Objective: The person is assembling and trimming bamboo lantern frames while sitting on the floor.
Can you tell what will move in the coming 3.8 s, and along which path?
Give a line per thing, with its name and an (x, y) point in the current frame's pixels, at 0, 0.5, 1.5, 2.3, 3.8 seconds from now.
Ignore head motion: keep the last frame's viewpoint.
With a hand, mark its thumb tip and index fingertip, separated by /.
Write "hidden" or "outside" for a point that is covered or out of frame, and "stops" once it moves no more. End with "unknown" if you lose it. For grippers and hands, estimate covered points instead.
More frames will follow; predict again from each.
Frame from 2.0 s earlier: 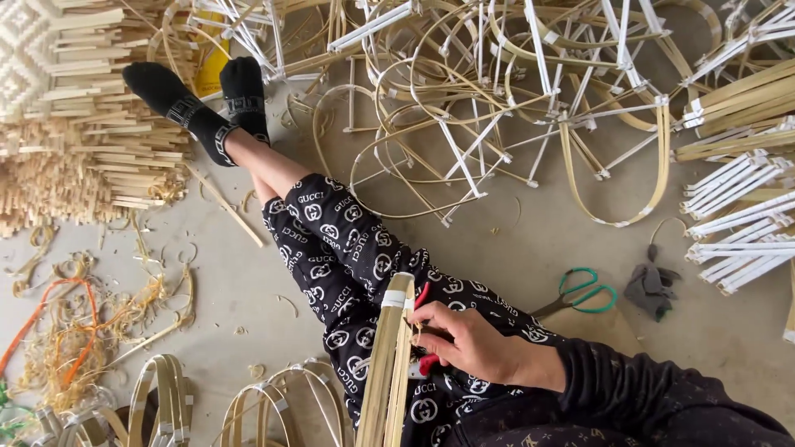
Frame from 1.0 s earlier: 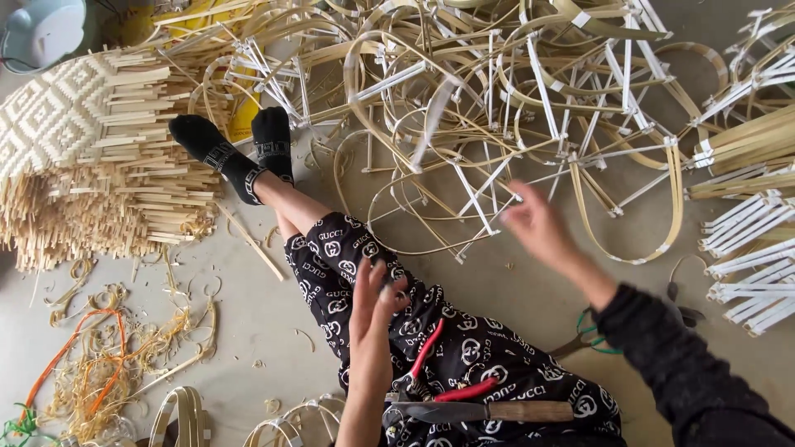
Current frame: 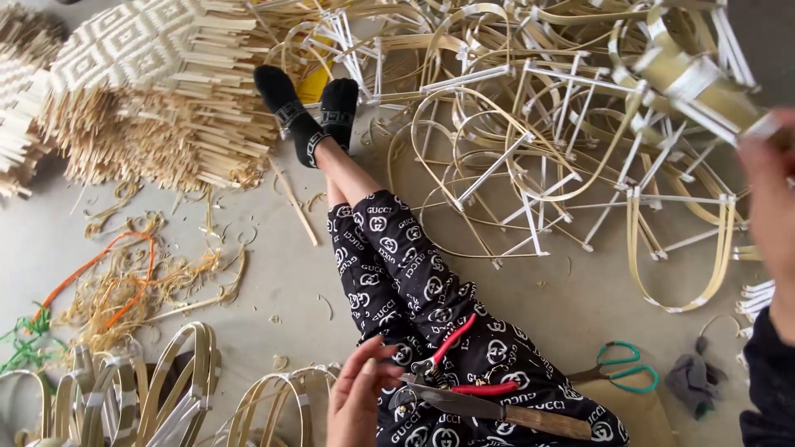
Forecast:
U-shaped bamboo frame with white crossbar: (507, 240) (319, 385) (334, 391) (374, 370) (386, 416)
knife with wooden handle: (503, 413) (502, 411) (499, 405) (501, 440) (501, 419)
left hand: (369, 364)/(378, 340) (425, 420)/(423, 375) (362, 416)/(368, 394) (427, 416)/(446, 396) outside

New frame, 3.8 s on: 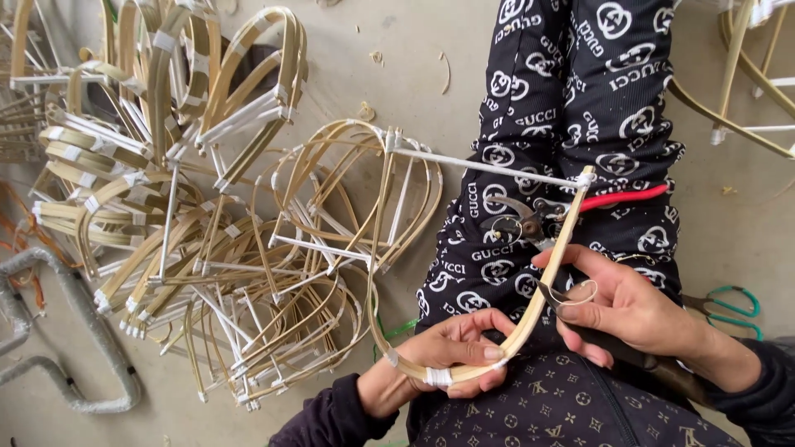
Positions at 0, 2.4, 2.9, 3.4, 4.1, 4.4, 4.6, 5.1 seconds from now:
U-shaped bamboo frame with white crossbar: (472, 267) hidden hidden (403, 152) (528, 107) (406, 40) (455, 42) (483, 38)
knife with wooden handle: (621, 348) (643, 50) (462, 160) (558, 207) (618, 212) (643, 257) (623, 277) (618, 283)
right hand: (565, 304)/(532, 258) (544, 37)/outside (425, 126)/(429, 137) (543, 165)/(490, 167) (627, 109)/(565, 110) (646, 173)/(598, 178) (597, 208)/(568, 175) (575, 213)/(557, 152)

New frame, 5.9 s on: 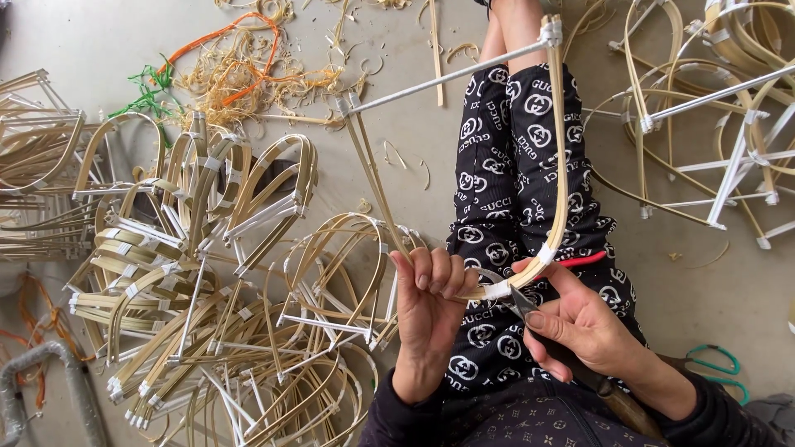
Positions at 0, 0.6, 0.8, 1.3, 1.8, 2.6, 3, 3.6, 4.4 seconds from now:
U-shaped bamboo frame with white crossbar: (466, 168) (460, 184) (459, 192) (467, 203) (466, 204) (426, 196) (385, 183) (399, 204) (417, 214)
knife with wooden handle: (586, 372) (584, 382) (585, 380) (600, 377) (591, 368) (577, 310) (589, 337) (584, 353) (578, 371)
left hand: (386, 253)/(420, 286) (377, 267)/(412, 302) (380, 270)/(412, 307) (378, 274)/(409, 313) (381, 273)/(409, 310) (370, 271)/(405, 302) (350, 272)/(395, 290) (443, 276)/(457, 273) (457, 290)/(472, 288)
right hand: (534, 314)/(516, 266) (529, 329)/(503, 285) (535, 326)/(504, 289) (544, 320)/(507, 298) (534, 312)/(504, 288) (517, 293)/(507, 256) (535, 246)/(498, 222) (549, 277)/(531, 285) (521, 307)/(501, 270)

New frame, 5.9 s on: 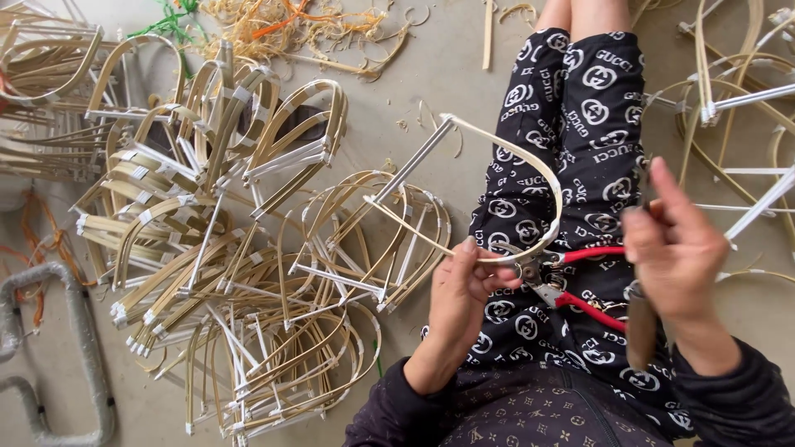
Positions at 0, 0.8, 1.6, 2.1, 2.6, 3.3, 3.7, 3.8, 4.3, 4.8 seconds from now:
U-shaped bamboo frame with white crossbar: (472, 192) (532, 186) (553, 159) (548, 169) (492, 200) (471, 229) (403, 226) (393, 219) (458, 196) (747, 68)
knife with wooden handle: (641, 304) (688, 288) (587, 359) (580, 363) (631, 351) (651, 337) (579, 288) (579, 287) (652, 339) (703, 351)
left hand: (466, 243)/(491, 260) (419, 245)/(435, 226) (488, 248)/(495, 237) (495, 251)/(489, 239) (456, 265)/(452, 252) (425, 280)/(422, 261) (379, 280)/(373, 264) (367, 276)/(362, 261) (423, 250)/(421, 235) (640, 161)/(633, 128)
right hand: (619, 222)/(642, 173) (687, 221)/(632, 188) (541, 309)/(532, 239) (532, 310)/(518, 260) (583, 284)/(566, 237) (598, 282)/(564, 254) (553, 281)/(562, 251) (558, 284)/(566, 252) (624, 327)/(652, 278) (686, 331)/(726, 301)

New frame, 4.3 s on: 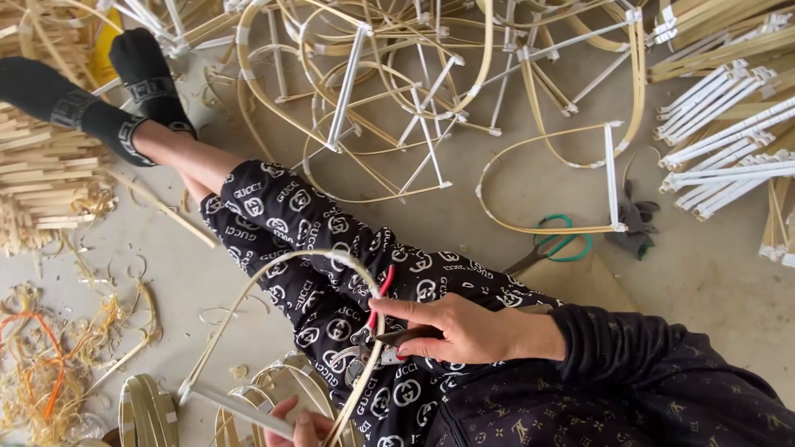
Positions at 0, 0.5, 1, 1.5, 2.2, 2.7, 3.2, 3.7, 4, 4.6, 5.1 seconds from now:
U-shaped bamboo frame with white crossbar: (288, 341) (250, 176) hidden hidden hidden hidden hidden hidden hidden hidden hidden
double-strip U-shaped bamboo frame with white crossbars: (553, 180) (553, 180) (542, 189) (437, 215) (409, 285) (383, 313) (421, 307) (416, 320) (430, 350) (422, 339) (440, 385)
knife with wooden handle: (422, 334) (495, 261) (533, 276) (473, 327) (459, 334) (398, 323) (456, 369) (444, 377) (442, 399) (423, 391) (429, 405)
left hand: (307, 409)/(297, 397) (265, 279)/(255, 252) (338, 264)/(327, 231) (405, 357)/(420, 332) outside/(368, 438) (369, 372)/(383, 357) (357, 369)/(374, 357) (364, 377)/(379, 362) (369, 396)/(385, 379) (367, 387)/(382, 369) (380, 419)/(393, 400)
right hand: (405, 346)/(375, 306) (472, 264)/(468, 220) (509, 244)/(508, 233) (454, 340)/(443, 305) (383, 311)/(367, 310) (377, 319)/(377, 317) (390, 353)/(381, 343) (393, 380)/(383, 350) (393, 390)/(385, 371) (392, 387)/(381, 367) (398, 400)/(389, 394)

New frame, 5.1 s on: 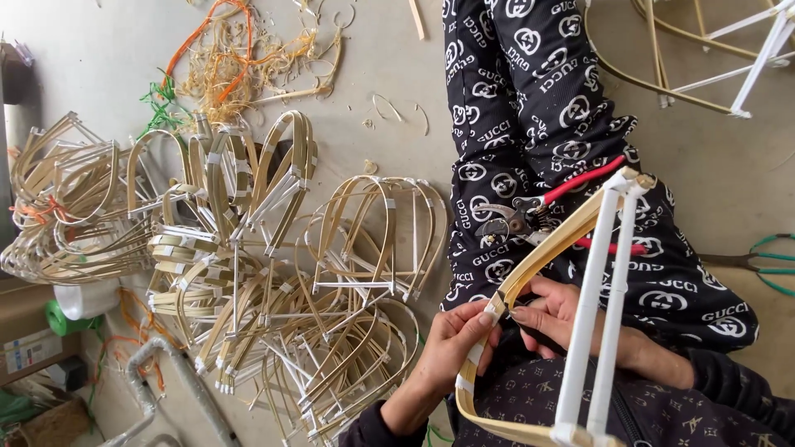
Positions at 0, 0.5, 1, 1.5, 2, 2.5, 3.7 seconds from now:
double-strip U-shaped bamboo frame with white crossbars: (553, 323) (548, 304) (551, 293) (538, 347) (609, 318) (590, 335) (561, 354)
knife with wooden handle: (540, 335) (530, 329) (527, 332) (574, 309) (571, 316) (624, 307) (579, 328)
left hand: (488, 315)/(505, 307) (483, 312)/(501, 311) (489, 305)/(505, 304) (465, 351)/(481, 356) (496, 297)/(516, 287) (481, 341)/(497, 343) (469, 344)/(483, 363)
right hand: (515, 313)/(502, 298) (512, 311)/(504, 299) (514, 319)/(511, 291) (550, 290)/(539, 285) (544, 292)/(535, 249) (573, 272)/(568, 267) (553, 308)/(536, 289)

